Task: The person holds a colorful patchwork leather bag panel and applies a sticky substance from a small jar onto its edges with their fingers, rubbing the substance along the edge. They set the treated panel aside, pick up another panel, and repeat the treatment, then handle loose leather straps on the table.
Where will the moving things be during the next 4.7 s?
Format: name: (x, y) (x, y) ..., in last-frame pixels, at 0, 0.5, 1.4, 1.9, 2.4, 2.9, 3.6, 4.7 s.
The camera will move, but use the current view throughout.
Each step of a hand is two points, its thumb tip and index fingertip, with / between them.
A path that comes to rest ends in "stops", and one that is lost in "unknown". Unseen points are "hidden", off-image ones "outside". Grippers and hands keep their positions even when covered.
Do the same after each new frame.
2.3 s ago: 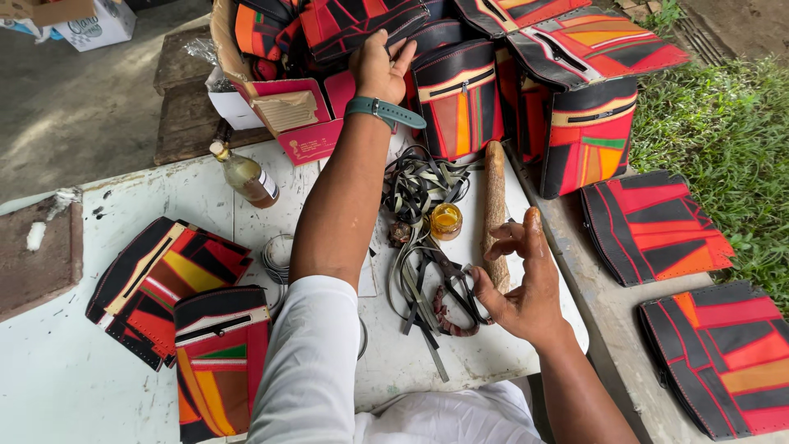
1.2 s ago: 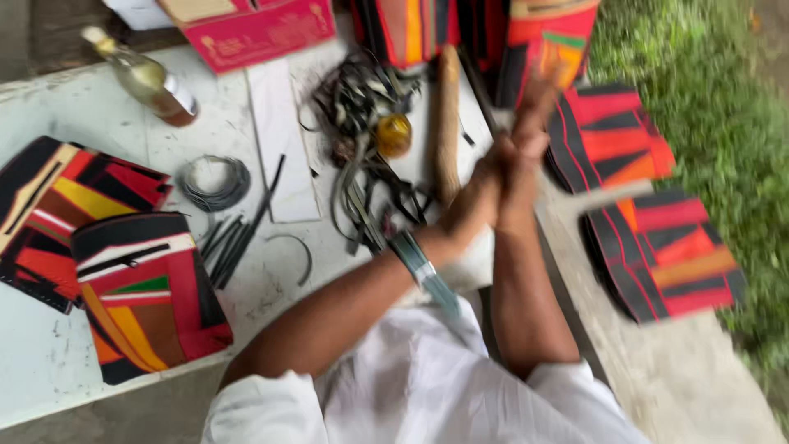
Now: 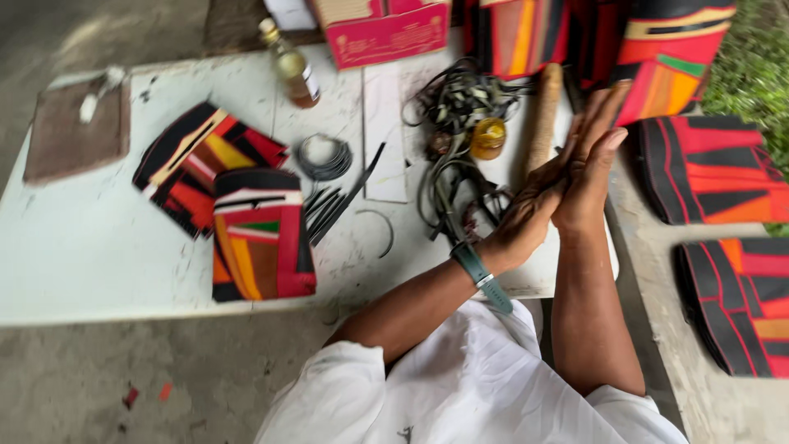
glue-crusted brown jar lid: (439, 144) (439, 144) (439, 144) (439, 144) (439, 144) (439, 144) (417, 124) (472, 119)
bunch of olive and black leather straps: (444, 189) (444, 189) (444, 189) (444, 189) (444, 189) (444, 189) (433, 168) (448, 140)
left hand: (558, 176)/(570, 138) (596, 190)/(602, 147) (624, 328)/(645, 311) (503, 293)/(504, 283) (254, 221)/(203, 197) (420, 211)/(410, 172) (413, 116)/(404, 117) (463, 116)/(452, 104)
right hand: (618, 143)/(608, 101) (663, 137)/(657, 93) outside (666, 204)/(744, 162) (479, 220)/(502, 171) (530, 194)/(569, 141) (433, 197)/(471, 124) (454, 168)/(507, 65)

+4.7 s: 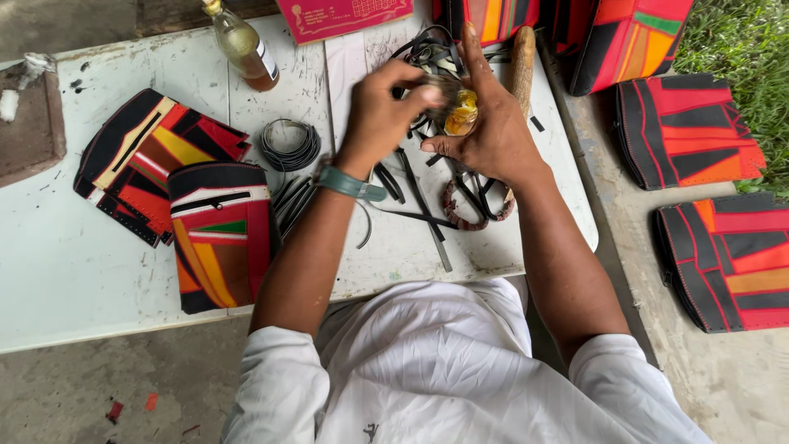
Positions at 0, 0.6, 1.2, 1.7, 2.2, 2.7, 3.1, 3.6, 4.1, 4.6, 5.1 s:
small glass jar of amber glue: (462, 115) (468, 107) (457, 200) (440, 125) (451, 155) (433, 160) (463, 170) (456, 156) (371, 39) (422, 25) hidden
glue-crusted brown jar lid: (441, 91) (475, 90) (493, 189) (462, 92) (457, 97) (451, 106) (482, 125) (479, 126) (373, 17) (425, 2) hidden
bunch of olive and black leather straps: (417, 117) (431, 98) (428, 87) (428, 87) (428, 87) (428, 87) (428, 87) (428, 87) (428, 87) (428, 87) hidden
left hand: (431, 88)/(418, 75) (435, 124)/(422, 99) (467, 236)/(490, 198) (465, 136)/(438, 111) (446, 157)/(474, 134) (418, 149)/(448, 138) (472, 162)/(478, 160) (471, 179)/(469, 134) (397, 23)/(368, 2) (416, 24)/outside (417, 30)/outside
right hand: (425, 148)/(477, 26) (455, 115)/(497, 38) (483, 229)/(480, 143) (459, 123)/(463, 79) (483, 165)/(483, 94) (508, 129)/(482, 128) (498, 187)/(484, 130) (466, 131)/(499, 67) (553, 141)/(598, 97) (617, 130)/(625, 87) (446, 91)/(435, 21)

